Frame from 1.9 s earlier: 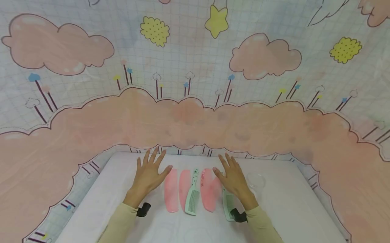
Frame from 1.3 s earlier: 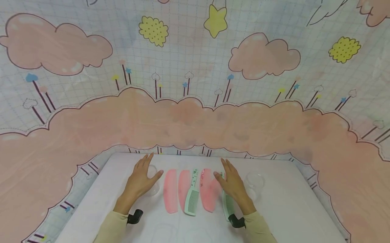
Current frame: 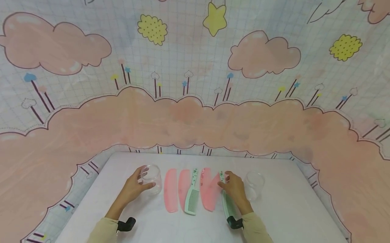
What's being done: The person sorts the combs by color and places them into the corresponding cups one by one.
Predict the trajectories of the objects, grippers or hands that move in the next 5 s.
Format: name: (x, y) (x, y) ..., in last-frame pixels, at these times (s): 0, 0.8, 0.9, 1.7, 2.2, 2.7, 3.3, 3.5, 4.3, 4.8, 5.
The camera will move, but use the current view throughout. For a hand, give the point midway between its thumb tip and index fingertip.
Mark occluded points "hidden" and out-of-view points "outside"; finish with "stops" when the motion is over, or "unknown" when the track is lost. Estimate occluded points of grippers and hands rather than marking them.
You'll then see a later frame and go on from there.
mint green handled comb: (226, 198) (225, 197) (225, 197) (220, 188) (216, 180) (208, 171) (195, 167) (190, 166) (174, 159) (164, 155) (161, 156)
right hand: (218, 177) (218, 180) (217, 180) (215, 172) (212, 164) (206, 156) (193, 152) (188, 152) (174, 146) (165, 144) (162, 144)

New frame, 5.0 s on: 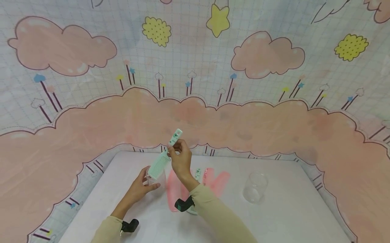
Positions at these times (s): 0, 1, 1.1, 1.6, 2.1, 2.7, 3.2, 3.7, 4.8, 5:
mint green handled comb: (165, 155) (158, 164) (158, 164) (156, 167) (159, 170) stops
right hand: (166, 144) (156, 152) (156, 153) (153, 156) (155, 159) (159, 159) (169, 157) (180, 162) (196, 170) (196, 173)

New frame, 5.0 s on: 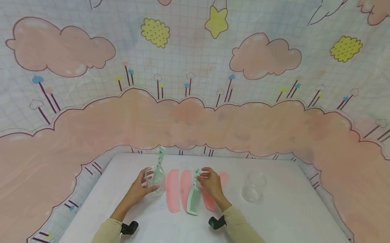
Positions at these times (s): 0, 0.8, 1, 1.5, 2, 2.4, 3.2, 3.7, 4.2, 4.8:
mint green handled comb: (195, 192) (194, 192) (195, 192) (196, 192) (196, 190) (196, 186) (199, 178) (196, 172) (188, 166) (179, 161)
right hand: (195, 173) (192, 176) (192, 177) (191, 178) (191, 177) (190, 174) (193, 165) (191, 159) (185, 154) (177, 151)

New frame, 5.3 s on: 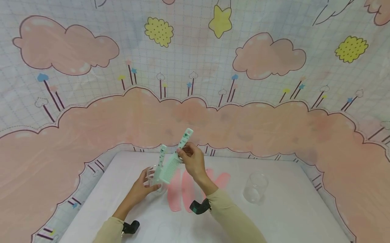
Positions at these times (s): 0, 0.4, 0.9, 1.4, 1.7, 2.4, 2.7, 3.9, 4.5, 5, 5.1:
mint green handled comb: (175, 158) (171, 154) (167, 154) (162, 157) (160, 161) (161, 165) (160, 168) stops
right hand: (174, 149) (171, 146) (167, 146) (159, 150) (158, 152) (158, 158) (157, 162) (174, 163) (191, 164) (206, 164) (209, 164)

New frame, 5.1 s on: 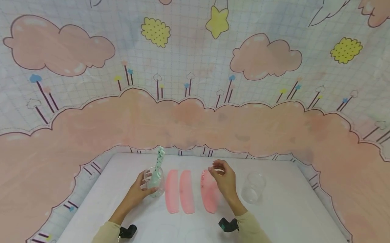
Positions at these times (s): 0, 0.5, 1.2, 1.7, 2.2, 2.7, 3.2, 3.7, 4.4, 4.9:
left hand: (149, 178) (149, 178) (149, 178) (148, 178) (148, 180) (146, 181) (138, 176) (143, 175) (178, 180) (193, 181)
right hand: (207, 165) (225, 166) (255, 172) (254, 179) (249, 184) stops

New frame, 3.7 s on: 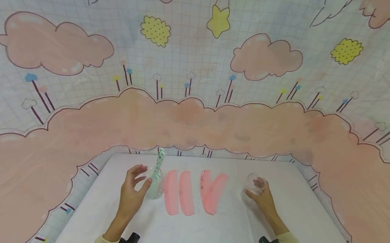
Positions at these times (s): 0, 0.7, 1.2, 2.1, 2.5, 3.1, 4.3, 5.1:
pink curved comb: (215, 191) (215, 191) (215, 191) (215, 191) (215, 191) (216, 189) (212, 188) (206, 184)
left hand: (143, 172) (178, 177) (192, 178) (206, 183) (209, 185) (213, 188) (206, 185) (200, 181)

